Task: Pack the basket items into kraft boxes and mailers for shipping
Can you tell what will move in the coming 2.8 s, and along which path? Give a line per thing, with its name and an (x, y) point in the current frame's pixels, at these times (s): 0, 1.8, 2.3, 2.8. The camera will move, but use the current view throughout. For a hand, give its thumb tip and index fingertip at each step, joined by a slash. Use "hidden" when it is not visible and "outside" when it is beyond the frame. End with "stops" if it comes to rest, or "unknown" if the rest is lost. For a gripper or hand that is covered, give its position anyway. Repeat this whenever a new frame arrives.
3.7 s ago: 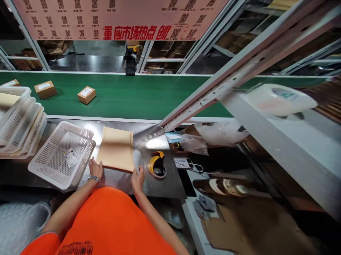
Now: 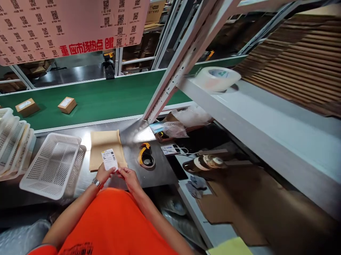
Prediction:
white shipping label: (110, 160) (122, 171) (109, 160) (110, 160)
left hand: (115, 168)/(113, 166) (115, 173)/(119, 174) (101, 172)/(101, 173) (103, 170)/(103, 171)

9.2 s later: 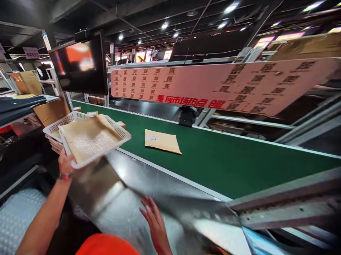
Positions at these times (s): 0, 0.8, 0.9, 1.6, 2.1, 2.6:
white plastic basket: (95, 140) (128, 198) (127, 197) (127, 196) (110, 194) (95, 173)
kraft padded mailer: (91, 137) (126, 193) (125, 190) (88, 144) (106, 150) (153, 195)
clear bubble wrap pouch: hidden hidden hidden (121, 202) (109, 194) (94, 185)
left hand: (76, 153)/(73, 146) (107, 190)/(105, 186) (105, 188)/(104, 187) (77, 163)/(74, 162) (92, 164)/(90, 162) (122, 190)/(123, 186)
right hand: (148, 207)/(148, 198) (136, 206)/(143, 191) (132, 208)/(135, 192) (135, 215)/(136, 202) (125, 199)/(128, 187) (154, 224)/(158, 225)

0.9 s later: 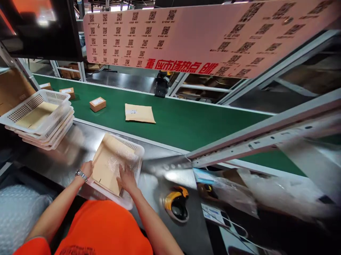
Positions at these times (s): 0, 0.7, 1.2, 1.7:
white plastic basket: (115, 170) (115, 170) (100, 173) (82, 157)
kraft padded mailer: (113, 165) (67, 131) (90, 134) (137, 164)
clear bubble wrap pouch: hidden (110, 177) (99, 173) (83, 169)
left hand: (94, 168)/(94, 168) (58, 155)/(55, 154) (77, 152)/(74, 150) (110, 167)/(111, 162)
right hand: (120, 178)/(122, 165) (124, 184)/(123, 173) (114, 174)/(115, 162) (140, 186)/(142, 185)

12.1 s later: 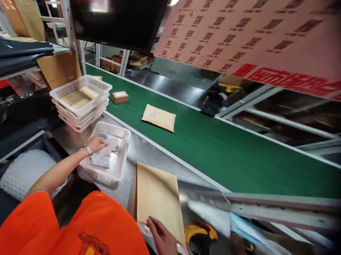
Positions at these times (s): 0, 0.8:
clear bubble wrap pouch: (106, 150) (90, 154)
left hand: (108, 144)/(102, 148) (76, 148)/(78, 154)
right hand: (148, 218)/(146, 217) (109, 160)/(110, 155)

